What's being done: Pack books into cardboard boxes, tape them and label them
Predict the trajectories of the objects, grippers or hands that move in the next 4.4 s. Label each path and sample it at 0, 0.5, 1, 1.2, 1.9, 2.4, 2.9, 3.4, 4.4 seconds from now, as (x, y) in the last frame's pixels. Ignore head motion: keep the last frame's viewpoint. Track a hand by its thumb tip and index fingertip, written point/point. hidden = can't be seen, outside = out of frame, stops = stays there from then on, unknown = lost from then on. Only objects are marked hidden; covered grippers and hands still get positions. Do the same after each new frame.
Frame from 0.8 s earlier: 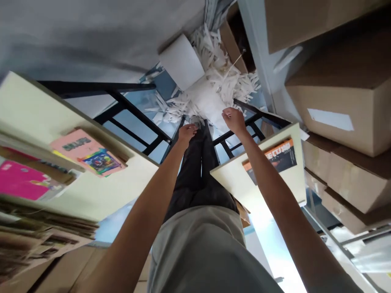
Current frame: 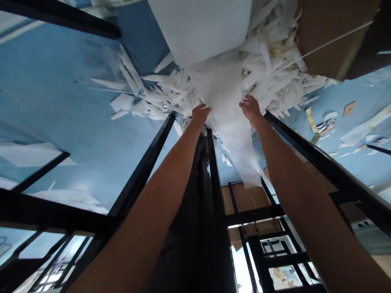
white foam wrapping sheet: (225, 106) (237, 118) hidden hidden hidden hidden outside outside outside

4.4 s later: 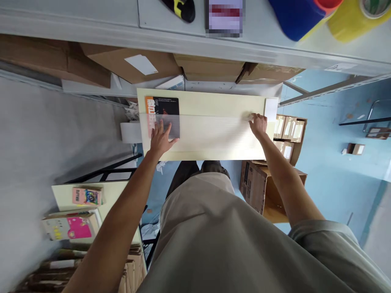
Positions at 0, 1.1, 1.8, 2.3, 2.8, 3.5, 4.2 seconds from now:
black and orange book: (162, 117) (164, 118) (164, 102) (224, 136) (226, 133) stops
white foam wrapping sheet: (208, 136) (204, 137) (206, 135) (192, 136) (192, 136) (191, 135) (189, 136)
left hand: (181, 138)/(169, 123) (161, 114)/(154, 109) (150, 105)/(148, 105) (217, 129)/(210, 129) (218, 127)/(215, 126) (221, 133)/(211, 127) (231, 141)/(223, 132)
right hand: (251, 120)/(252, 114) (174, 139)/(172, 135) (171, 139)/(172, 140) (239, 138)/(234, 141) (238, 137)/(237, 138) (234, 137)/(232, 139) (236, 121)/(239, 126)

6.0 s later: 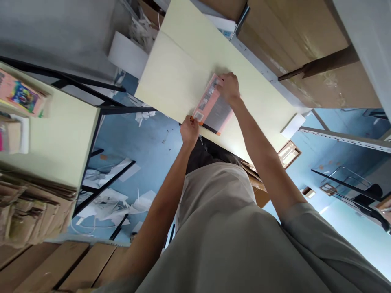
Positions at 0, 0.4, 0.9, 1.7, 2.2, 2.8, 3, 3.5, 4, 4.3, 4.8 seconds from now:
white foam wrapping sheet: (194, 90) (198, 95) (198, 101) (200, 101) (200, 101) (206, 104) (206, 103) (207, 102) (207, 102) (210, 104) (216, 109)
yellow and black utility knife: hidden hidden outside outside (221, 108) (207, 94) (206, 94) (203, 98) (195, 110) (190, 119) (185, 133)
left hand: (196, 120)/(195, 120) (198, 106)/(203, 92) (202, 100)/(214, 89) outside (194, 107)/(200, 101) (197, 90)/(207, 85) (197, 89)/(208, 84) (195, 88)/(209, 82) (199, 90)/(209, 82) (200, 90)/(209, 81) (199, 93)/(206, 80)
right hand: (214, 83)/(217, 83) (215, 107)/(219, 93) (218, 119)/(221, 104) outside (219, 114)/(224, 103) (203, 92)/(213, 86) (201, 90)/(212, 86) (197, 95)/(209, 93) (191, 115)/(201, 107) (186, 124)/(195, 117) (181, 139)/(190, 131)

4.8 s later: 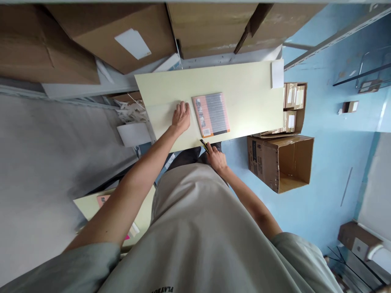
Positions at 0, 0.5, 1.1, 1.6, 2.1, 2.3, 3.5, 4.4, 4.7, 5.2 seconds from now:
black and orange book: (211, 115) (211, 115) (211, 115) (212, 114) (214, 115) (217, 114) (251, 80) (218, 91) (215, 94) (215, 92)
white foam wrapping sheet: (211, 113) (211, 113) (211, 113) (212, 111) (215, 112) (218, 111) (255, 74) (221, 87) (222, 91) (219, 90)
yellow and black utility knife: (205, 147) (210, 46) outside outside stops
left hand: (192, 115)/(188, 102) (200, 72)/(208, 56) (183, 83)/(178, 68) (209, 123)/(210, 117) (207, 121)/(201, 111) (210, 120)/(205, 112) (227, 87)/(220, 89) (231, 108)/(223, 98) (196, 89)/(185, 86) (203, 93)/(189, 87)
right hand: (207, 153)/(207, 143) (211, 63)/(215, 44) outside (225, 120)/(222, 113) unknown

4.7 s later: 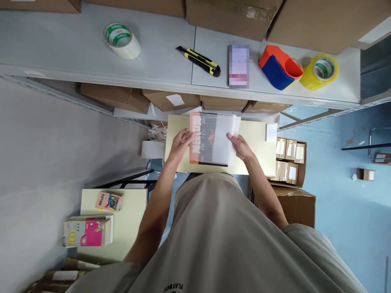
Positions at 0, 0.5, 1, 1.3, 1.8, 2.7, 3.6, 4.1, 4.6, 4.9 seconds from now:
black and orange book: (211, 139) (212, 138) (205, 137) (193, 136) (180, 133) stops
white foam wrapping sheet: (214, 139) (214, 138) (205, 135) (193, 134) (180, 132) stops
cardboard box with white labels: outside outside outside outside outside outside outside outside outside (128, 253)
left hand: (197, 135)/(194, 131) (203, 138)/(196, 131) (200, 142)/(199, 138) (181, 141)/(181, 137) (174, 134)/(174, 130) (164, 188)/(171, 180) outside outside outside outside/(84, 280)
right hand: (228, 133)/(224, 138) (223, 133)/(221, 138) (218, 131)/(212, 128) (207, 130)/(207, 128) (192, 124)/(191, 128) (164, 148)/(145, 154) (84, 292)/outside outside outside/(67, 291) (175, 237)/(179, 213)

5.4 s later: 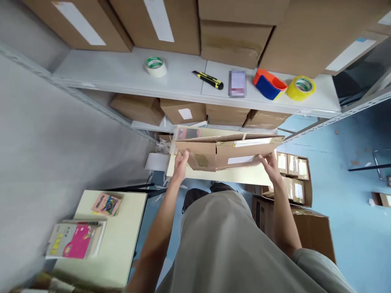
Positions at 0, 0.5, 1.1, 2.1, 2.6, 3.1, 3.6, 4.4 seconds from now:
cardboard box with white labels: (182, 189) (242, 125) (238, 122) (240, 114) (240, 123) (239, 132) (237, 137) (240, 137)

